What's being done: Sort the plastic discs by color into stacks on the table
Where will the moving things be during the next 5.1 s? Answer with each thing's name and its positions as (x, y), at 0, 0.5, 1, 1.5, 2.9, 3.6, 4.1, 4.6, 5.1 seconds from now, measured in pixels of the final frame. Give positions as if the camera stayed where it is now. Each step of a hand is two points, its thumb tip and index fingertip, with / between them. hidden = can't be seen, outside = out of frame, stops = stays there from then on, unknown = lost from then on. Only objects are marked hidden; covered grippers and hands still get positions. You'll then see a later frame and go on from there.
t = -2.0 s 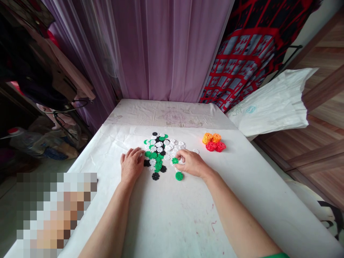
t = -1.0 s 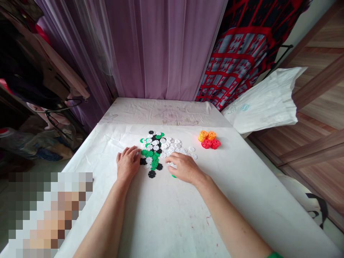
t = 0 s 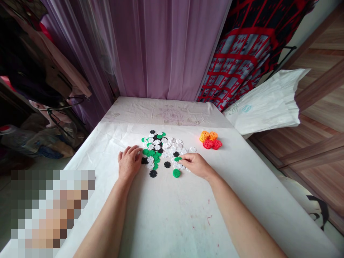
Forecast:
green plastic disc: (178, 159) (178, 170) stops
left hand: (140, 153)/(143, 150) (140, 153)/(143, 150) (140, 153)/(143, 150) (140, 153)/(143, 150) (145, 155)/(143, 148) (148, 160)/(146, 147) (151, 163)/(146, 148) (146, 161)/(146, 148) (142, 155)/(143, 148)
right hand: (178, 161)/(181, 167) (182, 170)/(185, 176) (181, 172)/(181, 171) (178, 176)/(174, 170) (156, 153)/(152, 144) (173, 159)/(171, 159) (174, 161)/(171, 158) (180, 174)/(177, 170) (181, 173)/(175, 166)

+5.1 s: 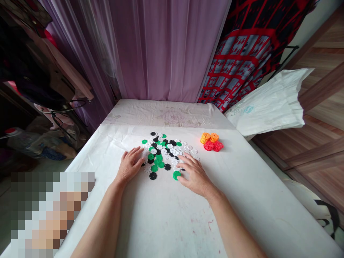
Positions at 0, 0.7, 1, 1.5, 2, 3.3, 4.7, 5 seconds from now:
green plastic disc: hidden (162, 163) (162, 163) (179, 173) (178, 174) (177, 175) hidden hidden
green plastic disc: hidden hidden hidden hidden hidden (176, 157) hidden (177, 176)
green plastic disc: hidden hidden hidden (155, 168) (155, 168) (155, 168) (156, 168) (168, 162)
left hand: (142, 157)/(144, 149) (139, 154)/(141, 149) (139, 155)/(141, 149) (141, 155)/(142, 150) (141, 155)/(142, 150) (132, 153)/(136, 148) (132, 154)/(137, 149) (132, 154)/(138, 150)
right hand: (181, 175)/(176, 168) (163, 167)/(162, 164) (163, 166)/(161, 162) (182, 176)/(179, 173) (181, 176)/(178, 174) (177, 162)/(174, 154) (157, 171)/(153, 167) (169, 166)/(166, 161)

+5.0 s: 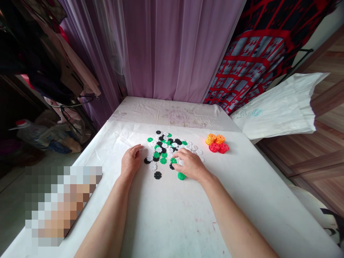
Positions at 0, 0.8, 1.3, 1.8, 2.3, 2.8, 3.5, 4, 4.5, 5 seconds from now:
green plastic disc: (174, 161) (182, 175) (182, 175) (182, 175) (182, 175) (182, 175) hidden hidden hidden hidden
green plastic disc: (163, 161) (163, 161) (163, 161) (163, 161) (164, 161) (185, 160) (182, 173) stops
left hand: (138, 151)/(143, 147) (139, 151)/(143, 148) (139, 151)/(143, 148) (138, 151)/(143, 147) (139, 151)/(143, 147) (140, 152)/(144, 148) (140, 160)/(144, 155) (139, 159)/(143, 155) (141, 159)/(146, 156) (141, 159)/(146, 156)
right hand: (174, 165)/(171, 160) (194, 173)/(186, 172) (192, 174)/(184, 175) (167, 164)/(162, 161) (166, 165)/(165, 160) (186, 165)/(182, 161) (185, 176)/(181, 172) (181, 156)/(176, 153) (164, 155)/(159, 148) (183, 155)/(177, 153)

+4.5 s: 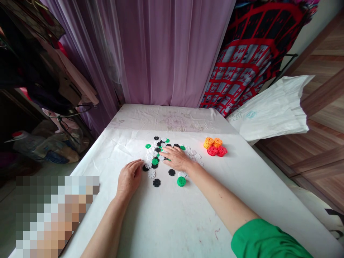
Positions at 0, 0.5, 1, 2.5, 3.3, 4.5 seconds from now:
green plastic disc: hidden hidden hidden hidden (183, 154) (182, 179)
right hand: (163, 161)/(158, 154) (182, 160)/(176, 159) (196, 161)/(192, 162) (183, 182)/(182, 177) (187, 158)/(184, 156) (185, 182)/(183, 177)

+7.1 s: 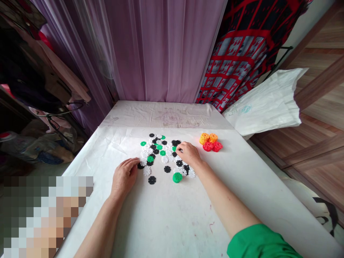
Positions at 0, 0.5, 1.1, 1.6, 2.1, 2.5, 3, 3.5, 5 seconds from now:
green plastic disc: (174, 149) (175, 148) (182, 165) (178, 176) stops
right hand: (179, 150)/(176, 152) (174, 150)/(176, 150) (184, 163)/(187, 169) (181, 174)/(185, 179) (178, 184)/(177, 170) (177, 179)/(178, 178) (179, 178)/(180, 173) (157, 151)/(152, 145) (166, 144)/(166, 141)

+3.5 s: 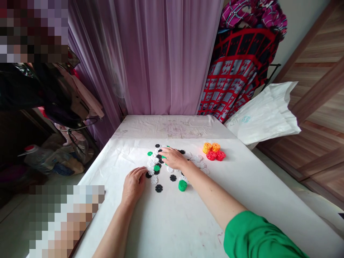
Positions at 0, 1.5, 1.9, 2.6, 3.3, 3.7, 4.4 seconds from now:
green plastic disc: hidden (170, 150) (187, 180) (183, 185) (183, 184) (183, 184) hidden
green plastic disc: hidden (164, 157) (164, 157) (164, 157) (164, 157) (178, 166) (183, 184)
right hand: (163, 160)/(158, 155) (171, 154)/(171, 151) (188, 182)/(186, 177) (185, 183)/(183, 177) (164, 159)/(164, 157) (178, 169)/(177, 167) (187, 174)/(183, 171)

